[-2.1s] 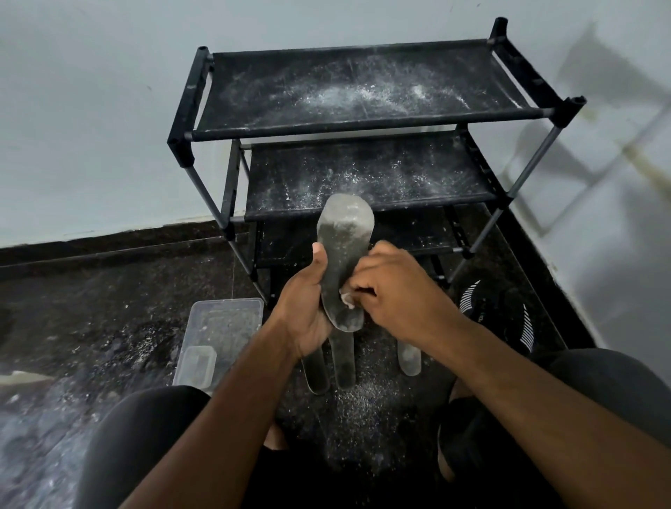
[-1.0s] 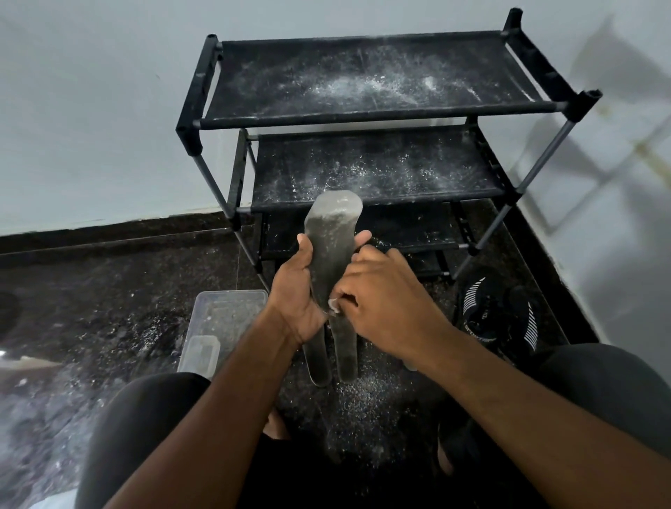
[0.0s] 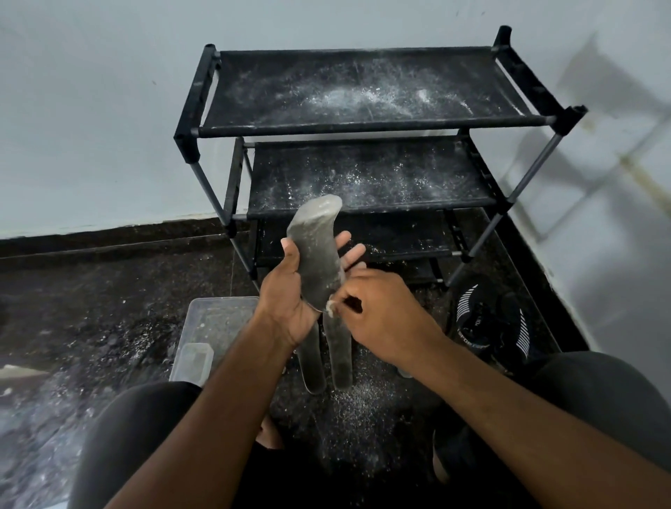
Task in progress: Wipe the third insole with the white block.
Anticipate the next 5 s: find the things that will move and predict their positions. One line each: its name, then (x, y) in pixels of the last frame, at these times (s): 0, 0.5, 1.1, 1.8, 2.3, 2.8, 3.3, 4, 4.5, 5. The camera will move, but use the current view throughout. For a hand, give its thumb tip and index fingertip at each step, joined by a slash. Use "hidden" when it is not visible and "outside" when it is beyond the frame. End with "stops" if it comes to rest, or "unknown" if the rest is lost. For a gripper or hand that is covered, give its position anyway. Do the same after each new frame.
grey insole: (317, 255) (337, 255) (320, 240) (327, 238) (319, 248) (349, 256) (358, 258) (366, 268) (357, 279) (352, 281)
small white block: (330, 306) (353, 278) (340, 299) (333, 311) (338, 299) (354, 267) (353, 269) (384, 243) (384, 246) (359, 271)
left hand: (287, 239)/(338, 240) (318, 242)/(347, 257) (308, 240)/(333, 247) (315, 243)/(340, 248) (302, 241)/(332, 243) (355, 284)/(364, 255) (336, 249)/(376, 257) (349, 257)/(379, 264) (332, 252)/(375, 275) (337, 255)/(370, 272)
right hand: (331, 298)/(335, 303) (357, 270)/(357, 274) (344, 299)/(340, 301) (335, 307)/(334, 309) (340, 296)/(338, 297) (360, 266)/(354, 257) (356, 269)/(353, 267) (389, 246)/(387, 242) (389, 248)/(385, 244) (363, 273)/(358, 271)

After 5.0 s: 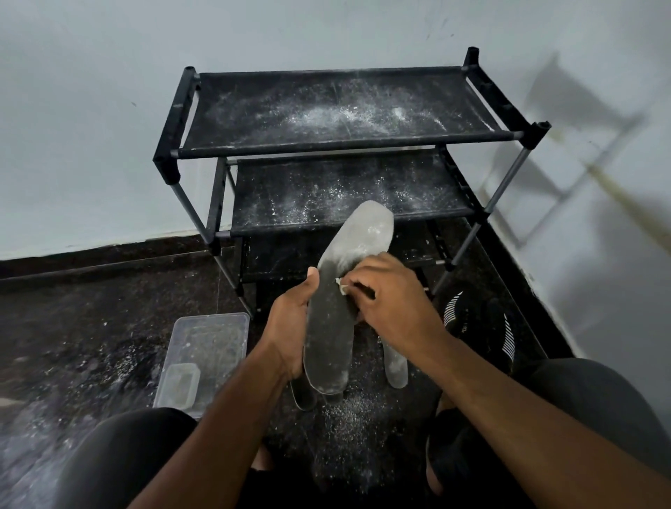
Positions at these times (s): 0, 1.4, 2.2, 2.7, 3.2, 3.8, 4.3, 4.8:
grey insole: (335, 296) (344, 335) (338, 341) (339, 336) (335, 329) (339, 325) (332, 322) (333, 316)
small white block: (342, 285) (353, 268) (327, 281) (348, 276) (336, 278) (356, 265) (331, 294) (357, 266)
left hand: (320, 271)/(353, 286) (334, 269)/(382, 296) (315, 264)/(376, 289) (324, 262)/(383, 285) (319, 260)/(370, 284) (320, 261)/(374, 288) (310, 260)/(358, 281) (317, 259)/(355, 279)
right hand: (346, 287)/(341, 286) (359, 268)/(356, 262) (339, 290)/(328, 288) (344, 278)/(346, 262) (349, 293)/(336, 279) (360, 268)/(356, 265) (337, 299)/(334, 293) (362, 271)/(359, 266)

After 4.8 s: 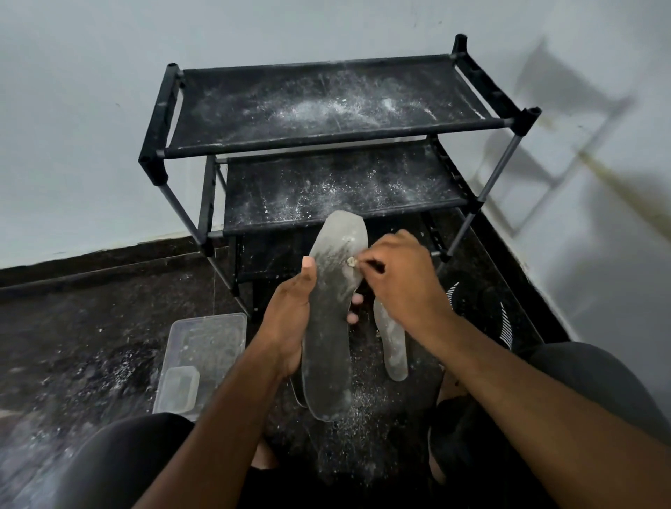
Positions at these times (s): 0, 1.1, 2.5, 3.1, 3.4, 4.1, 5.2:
grey insole: (329, 313) (329, 319) (333, 329) (333, 330) (332, 327) (336, 331) (339, 344)
small white block: (352, 261) (336, 308) (345, 284) (351, 274) (344, 281) (342, 284) (339, 282)
left hand: (311, 256)/(350, 275) (315, 267)/(345, 279) (330, 277)/(350, 283) (331, 277)/(352, 283) (327, 275)/(350, 279) (333, 279)/(353, 281) (344, 293)/(364, 290)
right hand: (357, 266)/(354, 261) (340, 310)/(341, 309) (350, 286)/(345, 279) (354, 273)/(350, 271) (347, 283)/(343, 273) (354, 290)/(345, 290) (346, 286)/(344, 286)

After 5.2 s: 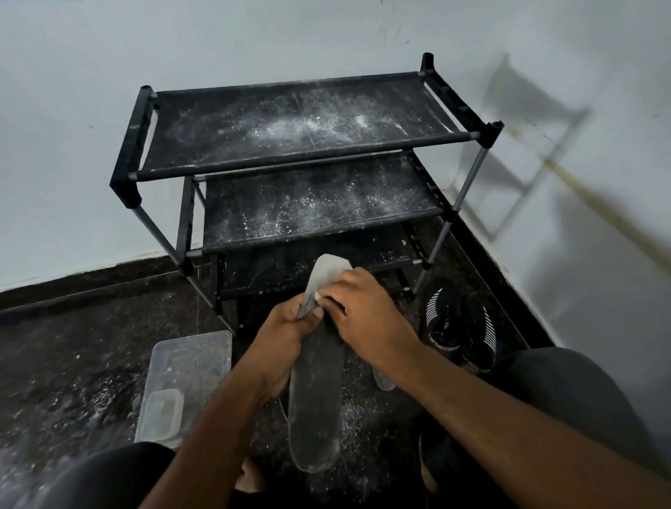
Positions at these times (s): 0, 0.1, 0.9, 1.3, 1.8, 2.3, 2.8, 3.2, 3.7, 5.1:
grey insole: (320, 360) (319, 359) (321, 369) (322, 367) (324, 370) (318, 372) (318, 380) stops
small white block: (318, 297) (316, 294) (319, 289) (334, 281) (320, 286) (334, 279) (317, 289) (319, 287) (317, 291) (325, 283)
left hand: (324, 308)/(343, 304) (323, 308)/(342, 304) (329, 318)/(343, 301) (331, 320)/(346, 303) (326, 324)/(336, 289) (325, 330)/(340, 286) (329, 335)/(345, 289) (325, 340)/(336, 280) (328, 331)/(343, 297) (322, 328)/(340, 305)
right hand: (324, 300)/(323, 300) (323, 296)/(321, 291) (330, 295)/(323, 296) (340, 275)/(335, 275) (326, 290)/(320, 281) (342, 283)/(338, 285) (325, 291)/(322, 288) (326, 289)/(323, 280) (322, 299)/(318, 296) (334, 287)/(331, 290)

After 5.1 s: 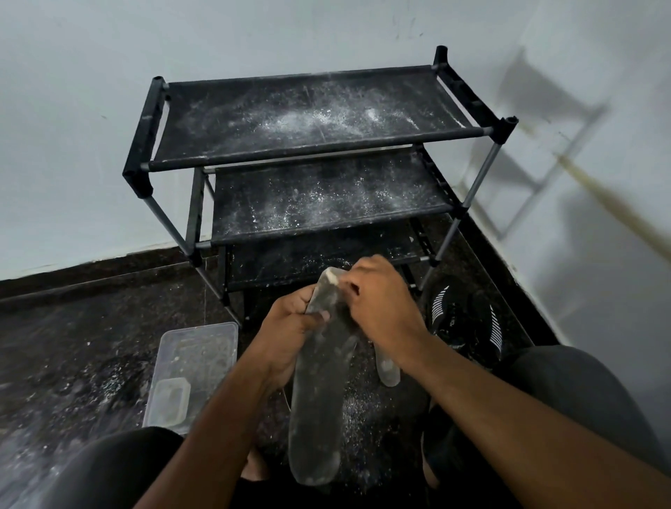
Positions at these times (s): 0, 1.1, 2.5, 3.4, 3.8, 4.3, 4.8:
grey insole: (323, 373) (322, 370) (343, 376) (339, 376) (339, 376) (340, 385) (339, 387)
small white block: (332, 277) (327, 294) (334, 283) (325, 280) (335, 275) (317, 283) (314, 286)
left hand: (329, 321)/(347, 299) (325, 317)/(342, 295) (324, 305)/(343, 300) (328, 306)/(344, 302) (327, 308)/(343, 302) (331, 312)/(346, 311) (329, 314)/(345, 310)
right hand: (342, 281)/(339, 285) (336, 303)/(336, 308) (340, 279)/(340, 280) (333, 278)/(330, 279) (337, 275)/(336, 279) (322, 287)/(320, 290) (319, 291)/(319, 290)

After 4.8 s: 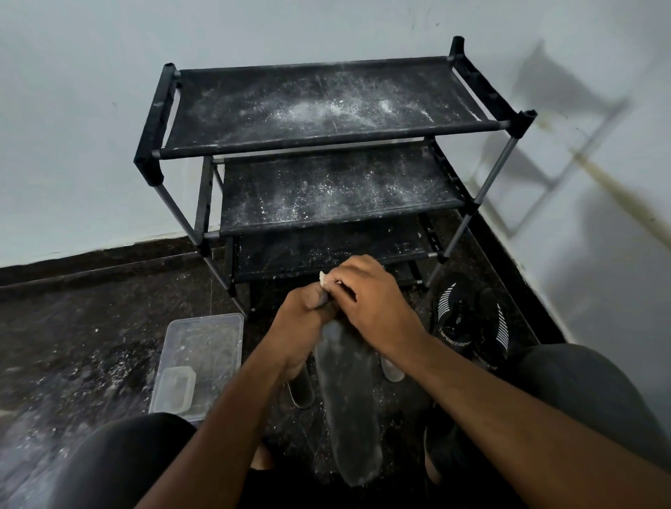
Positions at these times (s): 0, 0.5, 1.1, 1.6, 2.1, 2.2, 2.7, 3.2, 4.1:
grey insole: (346, 380) (341, 369) (332, 351) (339, 345) (334, 336) (334, 336) (343, 342) (338, 347) (330, 333)
small white block: (323, 278) (337, 267) (328, 282) (331, 279) (323, 274) (316, 283) (328, 277) (316, 296) (300, 325)
left hand: (337, 307)/(354, 303) (338, 297)/(352, 292) (317, 277)/(335, 276) (320, 270)/(336, 271) (301, 263)/(349, 276) (301, 264)/(347, 278) (312, 270)/(360, 284) (309, 273)/(357, 286) (296, 264)/(341, 273)
right hand: (328, 283)/(328, 283) (345, 269)/(344, 272) (335, 282)/(336, 286) (338, 278)/(337, 279) (333, 281)/(331, 280) (331, 290)/(324, 285) (335, 275)/(332, 277) (320, 294)/(315, 296) (301, 323)/(301, 321)

